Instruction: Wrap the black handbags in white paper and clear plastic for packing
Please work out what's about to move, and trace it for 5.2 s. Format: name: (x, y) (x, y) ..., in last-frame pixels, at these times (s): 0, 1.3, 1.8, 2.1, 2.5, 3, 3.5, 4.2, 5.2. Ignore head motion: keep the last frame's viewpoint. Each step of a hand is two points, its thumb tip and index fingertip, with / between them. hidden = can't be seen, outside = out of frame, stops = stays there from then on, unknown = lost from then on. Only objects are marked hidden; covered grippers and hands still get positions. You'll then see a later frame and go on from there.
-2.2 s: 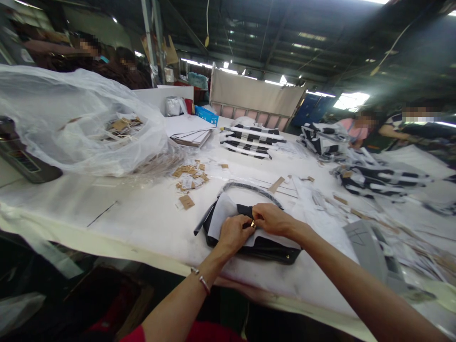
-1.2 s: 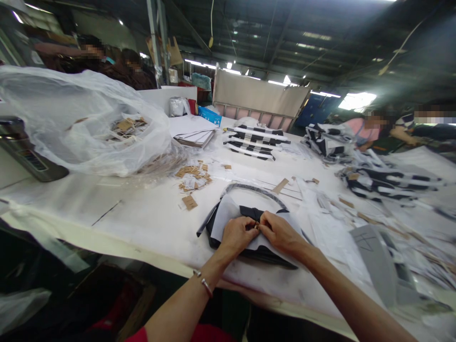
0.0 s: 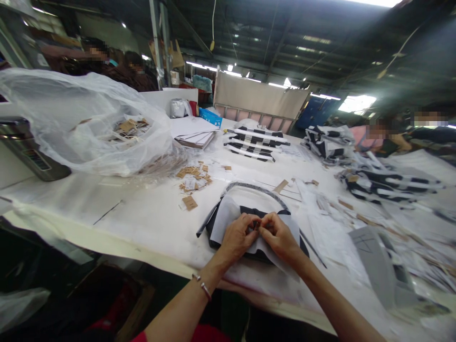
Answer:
left hand: (257, 231)/(260, 224) (254, 223)/(253, 226) (249, 227)/(255, 230) (248, 228)/(252, 232) (256, 235)/(259, 241) (245, 217)/(248, 224) (201, 237)/(196, 233) (255, 253)/(260, 256) (252, 238)/(256, 242)
right hand: (261, 228)/(263, 226) (258, 218)/(262, 219) (257, 221)/(257, 220) (257, 221)/(258, 222) (259, 218)/(259, 218) (266, 217)/(261, 215) (262, 220)/(258, 219) (260, 224)/(260, 216) (261, 234)/(260, 226)

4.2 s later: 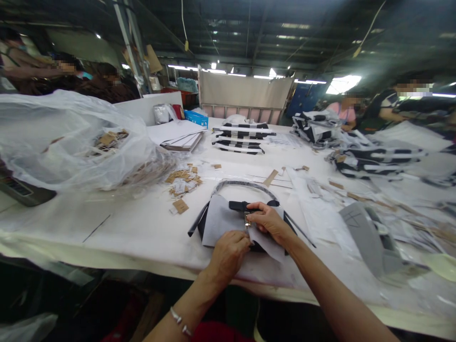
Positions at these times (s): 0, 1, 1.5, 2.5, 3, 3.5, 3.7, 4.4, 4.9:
left hand: (246, 245)/(250, 247) (241, 232)/(246, 234) (248, 228)/(245, 220) (246, 243)/(244, 234) (244, 248)/(246, 239) (246, 245)/(244, 243) (245, 244)/(247, 239) (244, 245)/(245, 242) (227, 223)/(226, 211)
right hand: (247, 216)/(248, 209) (250, 226)/(249, 219) (248, 213)/(249, 208) (249, 227)/(246, 226) (248, 232)/(243, 229) (248, 230)/(244, 234) (248, 230)/(243, 236) (247, 226)/(245, 227) (270, 240)/(266, 223)

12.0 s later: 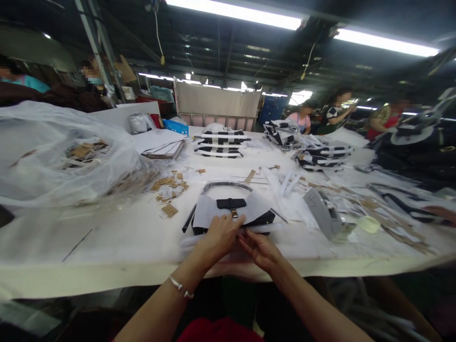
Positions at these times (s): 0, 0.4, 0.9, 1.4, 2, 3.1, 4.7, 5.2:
white wrapping paper sheet: (231, 213) (230, 214) (231, 214) (230, 215) (231, 216) (230, 202) (222, 210) (222, 210)
white foam edge strip: (227, 234) (229, 233) (231, 230) (231, 228) (231, 230) (229, 215) (238, 222) (238, 222)
left hand: (234, 230)/(243, 217) (233, 234)/(241, 220) (225, 227)/(235, 215) (213, 229)/(233, 221) (231, 231)/(232, 221) (231, 221)/(237, 209) (231, 224)/(243, 212) (230, 223)/(245, 213)
right hand: (243, 229)/(244, 230) (241, 237)/(240, 226) (257, 229)/(241, 218) (258, 224)/(242, 220) (254, 228)/(242, 222) (249, 217)/(238, 211) (360, 316)/(350, 310) unknown

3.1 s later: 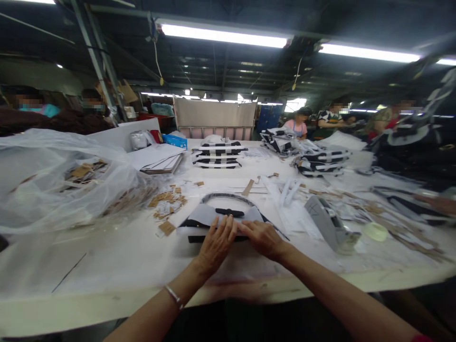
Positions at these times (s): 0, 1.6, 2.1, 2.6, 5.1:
black handbag with gold clasp: (229, 220) (226, 225) (226, 225) (226, 225) (217, 215)
white wrapping paper sheet: (228, 217) (221, 225) (221, 225) (221, 225) (214, 218)
white foam edge strip: (227, 231) (236, 238) (237, 238) (232, 237) (216, 228)
left hand: (229, 237)/(235, 224) (230, 240)/(241, 228) (228, 239)/(242, 228) (226, 238)/(235, 232) (211, 227)/(217, 221)
right hand: (248, 232)/(237, 226) outside/(368, 338) unknown

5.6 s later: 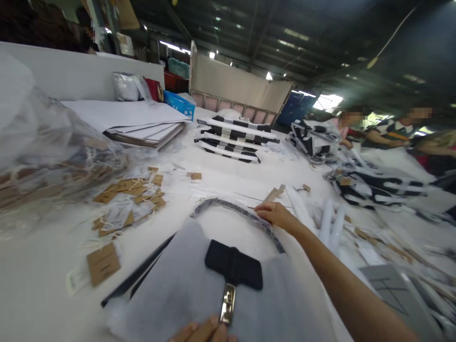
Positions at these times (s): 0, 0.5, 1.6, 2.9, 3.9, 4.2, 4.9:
black handbag with gold clasp: (219, 297) (228, 301) (227, 300) (230, 306) (234, 300) (235, 299) (232, 294)
white wrapping paper sheet: (213, 296) (225, 303) (225, 295) (229, 297) (232, 291) (234, 291) (230, 289)
long translucent white paper band: (291, 276) (275, 285) outside outside outside outside outside
right hand: (260, 212)/(258, 212) (251, 237)/(261, 241) outside/(268, 334) outside outside outside outside

